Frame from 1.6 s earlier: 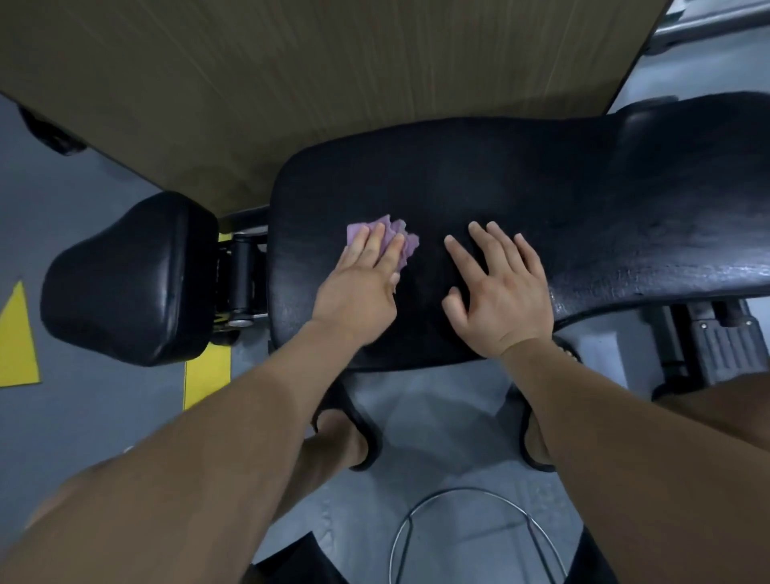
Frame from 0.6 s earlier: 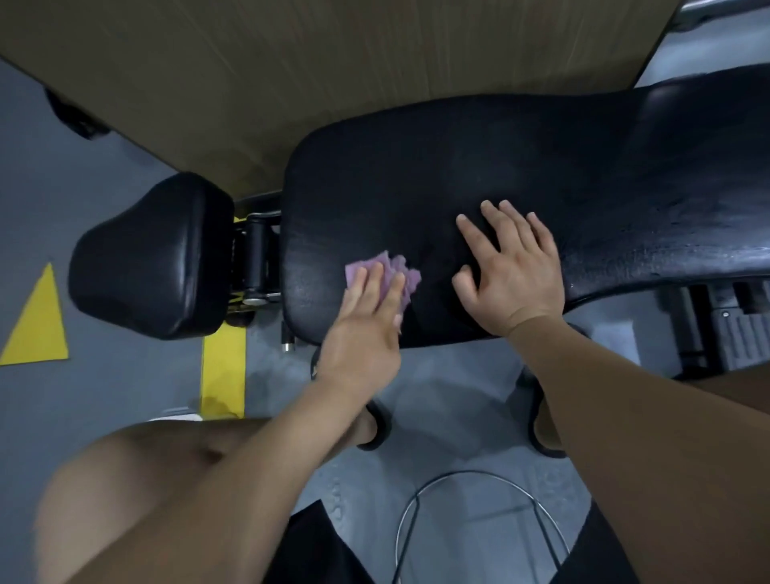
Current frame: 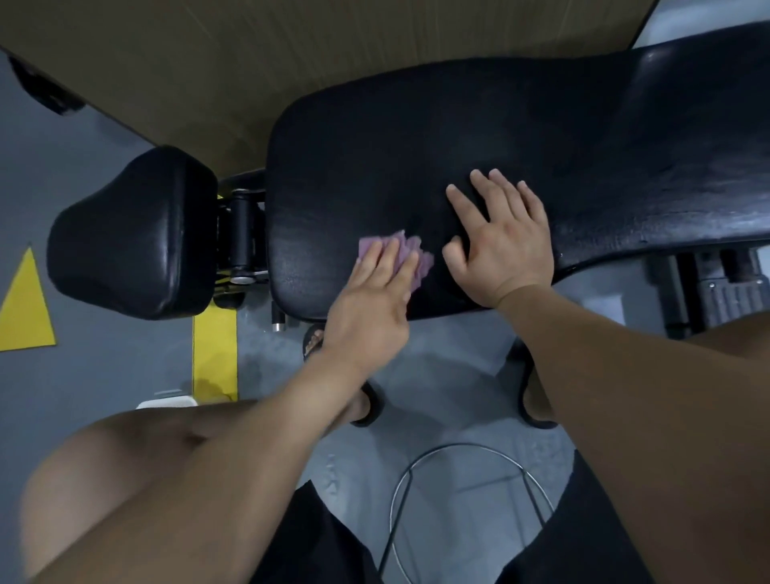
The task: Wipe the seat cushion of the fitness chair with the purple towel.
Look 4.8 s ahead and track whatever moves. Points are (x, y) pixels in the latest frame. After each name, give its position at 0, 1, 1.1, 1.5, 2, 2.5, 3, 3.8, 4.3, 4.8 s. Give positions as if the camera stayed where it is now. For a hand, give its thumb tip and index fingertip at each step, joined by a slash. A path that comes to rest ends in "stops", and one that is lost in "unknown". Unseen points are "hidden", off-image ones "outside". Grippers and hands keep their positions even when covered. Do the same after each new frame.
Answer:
purple towel: (396, 256) (411, 201) (413, 229) (385, 297) (374, 218) (379, 202) (370, 156) (281, 253) (264, 199) (279, 294)
left hand: (397, 295)/(406, 252) (410, 234)/(424, 190) (412, 263)/(425, 218) (361, 339)/(391, 288) (365, 253)/(381, 201) (367, 238)/(386, 186) (363, 192)/(372, 143) (284, 279)/(278, 236) (268, 205)/(280, 197) (290, 306)/(261, 276)
right hand: (458, 233)/(461, 181) (464, 230)/(467, 183) (464, 229)/(467, 183) (468, 231)/(469, 187) (466, 230)/(471, 185) (465, 229)/(470, 182) (463, 232)/(467, 183) (406, 248)/(415, 204) stops

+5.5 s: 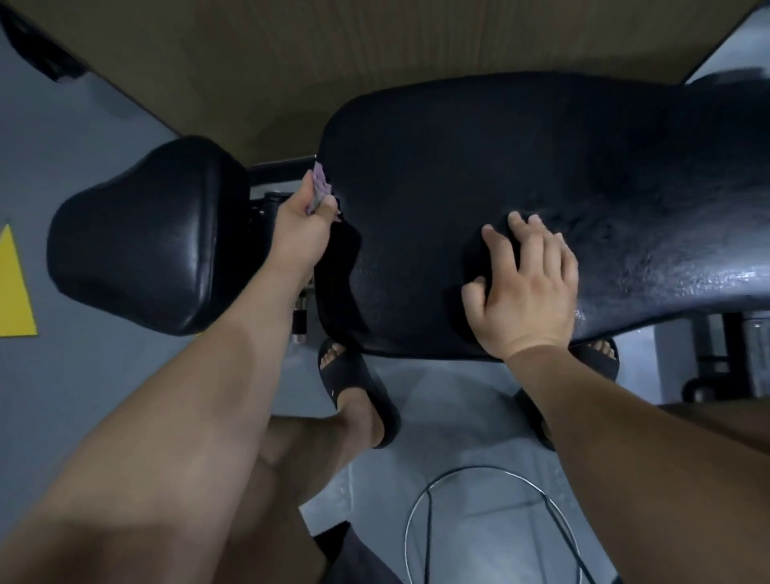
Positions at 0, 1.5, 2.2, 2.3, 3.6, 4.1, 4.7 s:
purple towel: (320, 189) (365, 100) (458, 92) (483, 88) (533, 90) (469, 95) (400, 101)
left hand: (328, 201)/(313, 171) (360, 103)/(371, 107) (464, 82)/(447, 97) (487, 77)/(470, 93) (535, 78)/(514, 90) (474, 79)/(457, 91) (399, 81)/(383, 107)

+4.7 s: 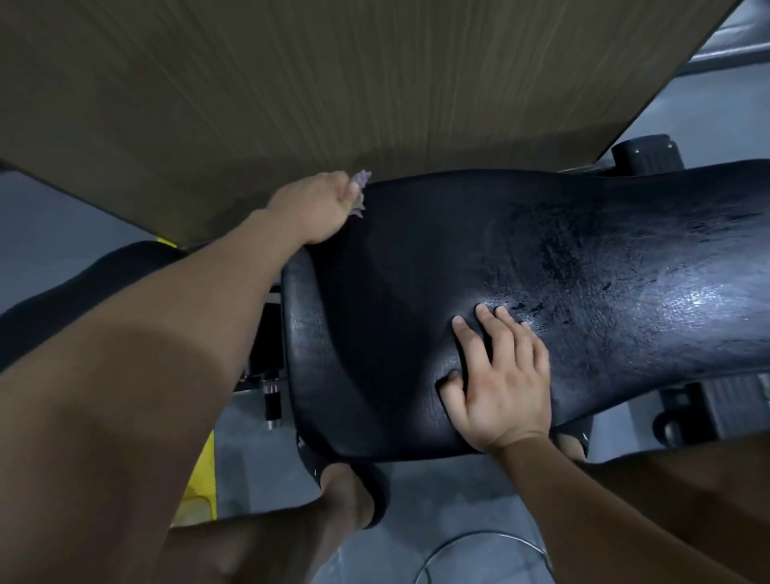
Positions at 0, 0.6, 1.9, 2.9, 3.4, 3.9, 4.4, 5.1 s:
purple towel: (359, 193) (289, 274) (324, 444) (528, 453) (575, 451) (507, 422) (496, 389) (559, 379)
left hand: (356, 178)/(343, 197) (289, 278)/(303, 272) (341, 449)/(329, 437) (532, 440)/(532, 421) (594, 463)/(601, 468) (530, 468)/(497, 409) (533, 441)/(484, 377) (548, 409)/(541, 357)
right hand: (458, 372)/(466, 319) (460, 371)/(469, 321) (474, 392)/(470, 336) (581, 408)/(547, 362) (613, 415)/(576, 370) (613, 410)/(582, 376) (591, 380)/(584, 365) (603, 367)/(609, 373)

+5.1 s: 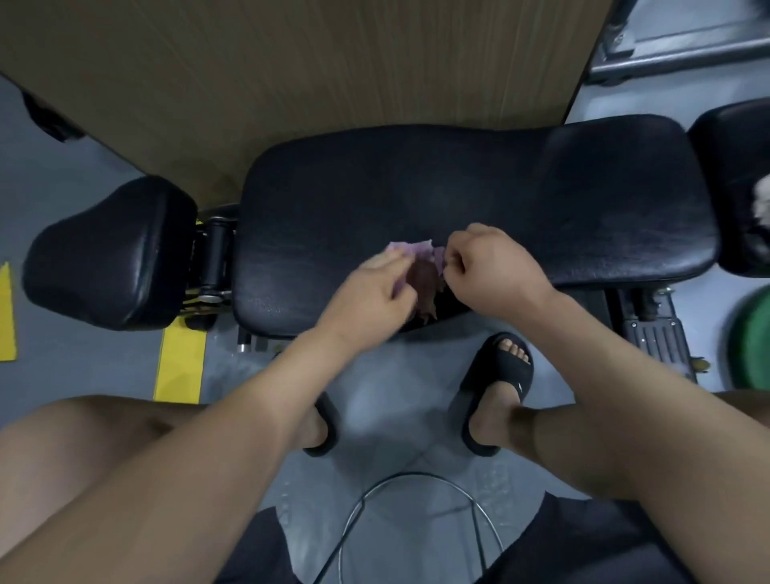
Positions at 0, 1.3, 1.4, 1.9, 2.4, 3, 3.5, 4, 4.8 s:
purple towel: (417, 267) (401, 240) (402, 218) (404, 182) (404, 184) (392, 278) (396, 227) (388, 193) (369, 130)
left hand: (402, 285)/(408, 252) (340, 229)/(323, 203) stops
right hand: (454, 259)/(460, 266) (364, 201)/(379, 161) (364, 175)/(377, 139) (385, 211)/(393, 174) (393, 206)/(389, 175) (387, 307)/(371, 277) (392, 249)/(378, 229) (383, 220)/(371, 195) (354, 119)/(355, 122)

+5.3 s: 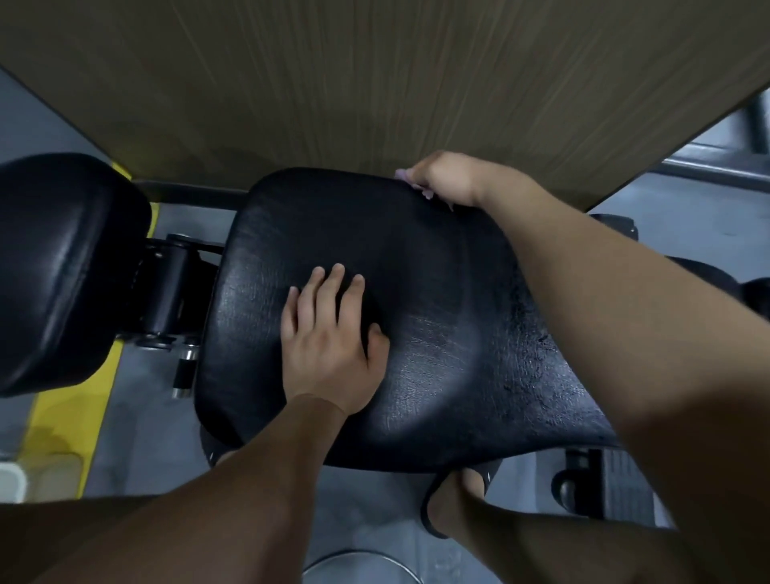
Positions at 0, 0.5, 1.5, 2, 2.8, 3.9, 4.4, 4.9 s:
purple towel: (416, 184) (468, 200) (430, 229) (481, 246) (476, 315) (455, 415) (502, 409) (520, 425)
left hand: (369, 324)/(350, 278) (371, 323)/(351, 278) (370, 324)/(350, 280) (370, 324)/(350, 280) (370, 327)/(352, 282) (370, 329)/(354, 283) (372, 327)/(354, 283) (353, 447)/(350, 384)
right hand: (397, 174)/(402, 194) (448, 186)/(455, 210) (443, 248)/(421, 209) (482, 275)/(468, 230) (494, 356)/(460, 303) (463, 464)/(431, 408) (520, 455)/(484, 395) (507, 474)/(500, 408)

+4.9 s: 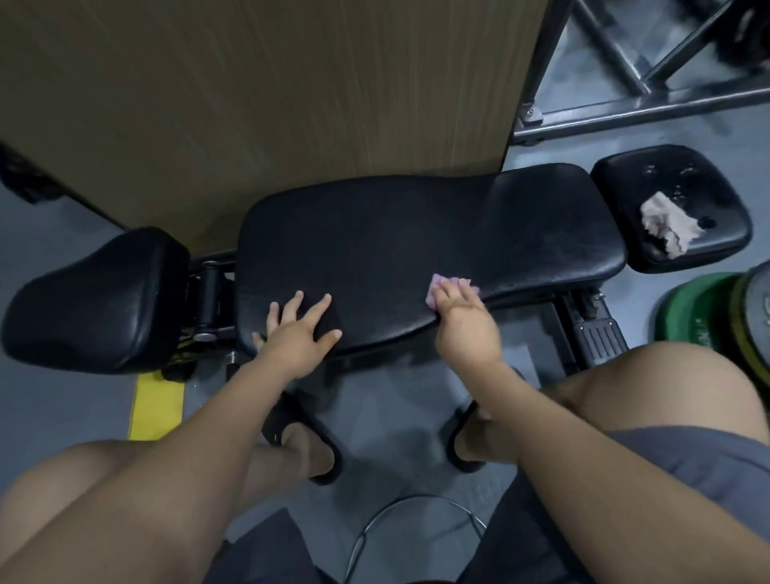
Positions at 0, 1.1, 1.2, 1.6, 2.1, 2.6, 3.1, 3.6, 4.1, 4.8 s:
purple towel: (450, 291) (431, 315) (431, 326) (405, 360) (426, 339) (470, 287) (501, 294) (475, 290) (462, 304) (489, 258)
left hand: (338, 329)/(329, 296) (341, 327)/(332, 303) (365, 322)/(361, 302) (396, 346)/(387, 360) (393, 319)/(395, 328) (449, 265)/(462, 269) (475, 284)/(479, 286) (463, 289)/(472, 262) (448, 306)/(458, 293) (421, 279)/(426, 287)
right hand: (452, 326)/(436, 288) (429, 305)/(431, 321) (433, 313)/(423, 326) (416, 342)/(428, 327) (460, 309)/(452, 297) (490, 283)/(491, 274) (514, 278)/(517, 252) (506, 265)/(496, 259) (478, 315)/(474, 304) (505, 268)/(483, 252)

